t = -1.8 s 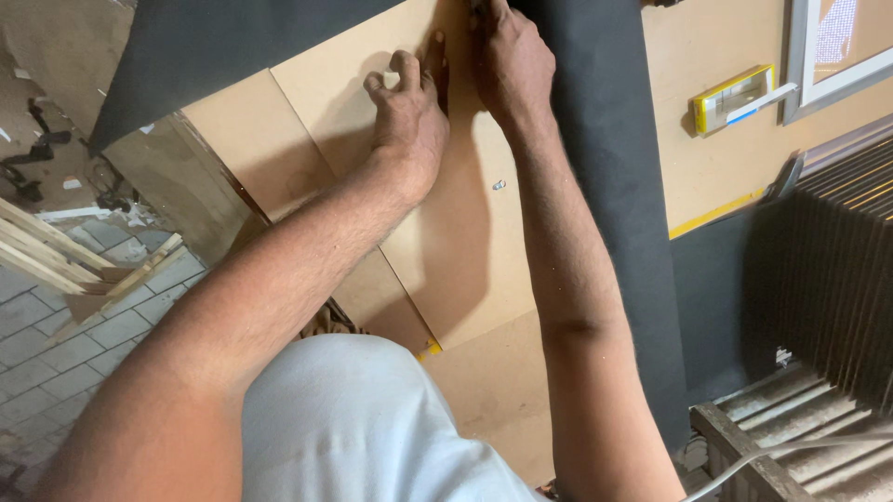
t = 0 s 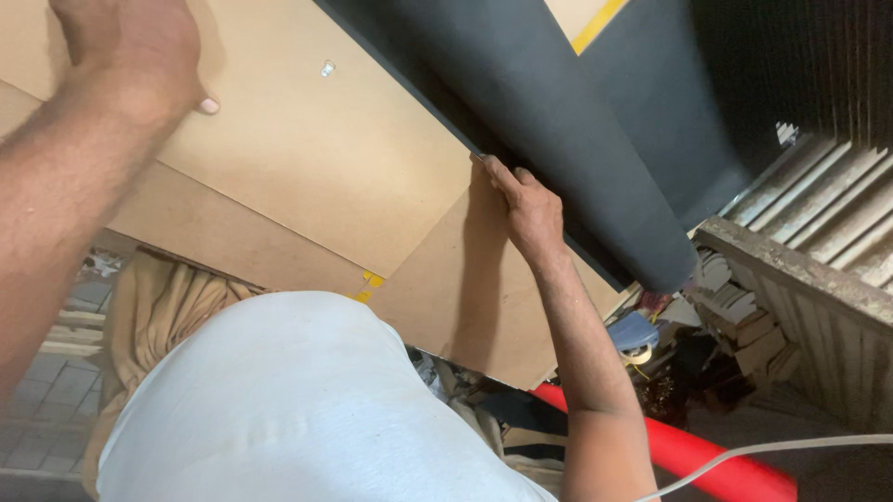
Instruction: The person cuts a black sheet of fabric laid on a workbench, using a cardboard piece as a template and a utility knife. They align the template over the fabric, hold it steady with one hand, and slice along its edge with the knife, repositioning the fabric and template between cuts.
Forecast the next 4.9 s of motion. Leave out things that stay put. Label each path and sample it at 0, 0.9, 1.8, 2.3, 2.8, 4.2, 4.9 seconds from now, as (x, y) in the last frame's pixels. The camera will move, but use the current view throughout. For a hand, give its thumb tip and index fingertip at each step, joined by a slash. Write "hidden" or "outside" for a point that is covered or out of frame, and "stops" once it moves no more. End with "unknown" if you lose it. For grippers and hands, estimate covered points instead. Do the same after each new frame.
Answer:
teal and red utility knife: (484, 160) (442, 268) outside outside hidden (146, 273) (436, 306)
rectangular cardboard template: (258, 119) (249, 112) (249, 108) (247, 108) (251, 114) (236, 132) (258, 115)
left hand: (196, 110)/outside (190, 122)/outside outside outside outside (4, 8)/outside outside
right hand: (507, 189)/(486, 158) (422, 275)/(441, 256) outside outside outside (92, 285)/(157, 282) (364, 272)/(405, 279)

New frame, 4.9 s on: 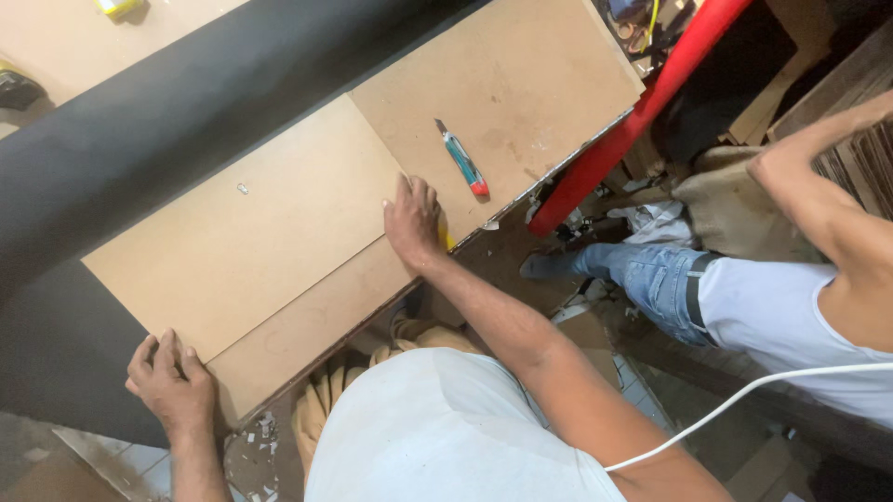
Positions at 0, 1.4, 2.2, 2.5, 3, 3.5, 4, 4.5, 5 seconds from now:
teal and red utility knife: (463, 162) (463, 162) (463, 162) (463, 162) (446, 161) (463, 110) (520, 42) outside outside
rectangular cardboard template: (251, 230) (258, 242) (258, 242) (258, 242) (254, 230) (257, 240) (354, 253) stops
roll of black fabric: (230, 91) (230, 91) (230, 91) (230, 91) (230, 91) (230, 91) (230, 91) (234, 91) (254, 99)
left hand: (190, 354)/(174, 337) (326, 0)/outside outside outside (252, 178)/(224, 181) (289, 228)/(229, 231) (291, 253)/(255, 264) (40, 214)/(82, 228) outside/(13, 259)
right hand: (384, 203)/(403, 174) outside outside outside (453, 158)/(426, 104) (461, 116)/(463, 97) (485, 31)/(490, 44) outside outside

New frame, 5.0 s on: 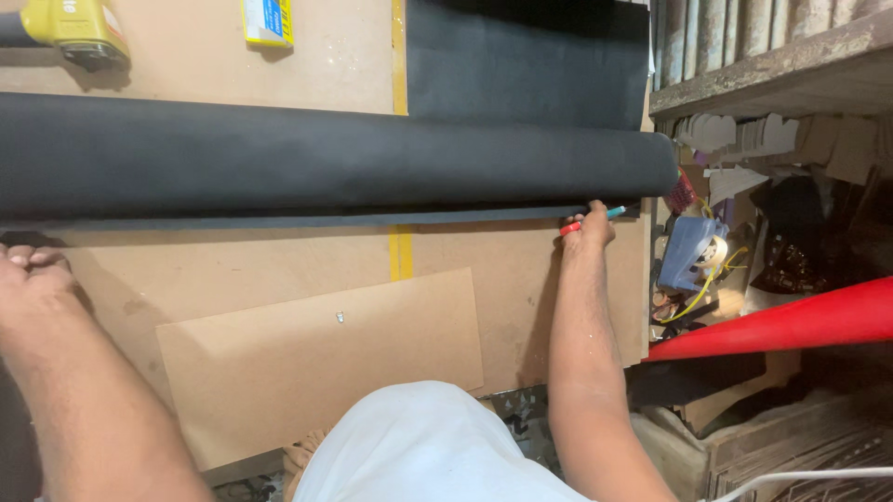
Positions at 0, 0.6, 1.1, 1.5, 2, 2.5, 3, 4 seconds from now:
teal and red utility knife: (600, 218) (600, 333) (577, 347) (484, 370) (493, 426) (604, 357) (607, 327) (630, 328)
rectangular cardboard template: (328, 363) (328, 363) (328, 363) (333, 412) (332, 477) (463, 351) (500, 303) (518, 297)
roll of black fabric: (335, 158) (334, 166) (340, 179) (364, 155) stops
left hand: outside outside (59, 431)/(78, 443) (215, 444)/(180, 437) outside (347, 428)/(329, 408) (412, 381)/(383, 345) (419, 366)/(402, 349)
right hand: (593, 193)/(597, 199) (588, 316)/(603, 321) (565, 339)/(572, 346) (476, 385)/(485, 376) (499, 462)/(505, 453) (596, 376)/(600, 367) (607, 342)/(620, 325) (631, 334)/(641, 323)

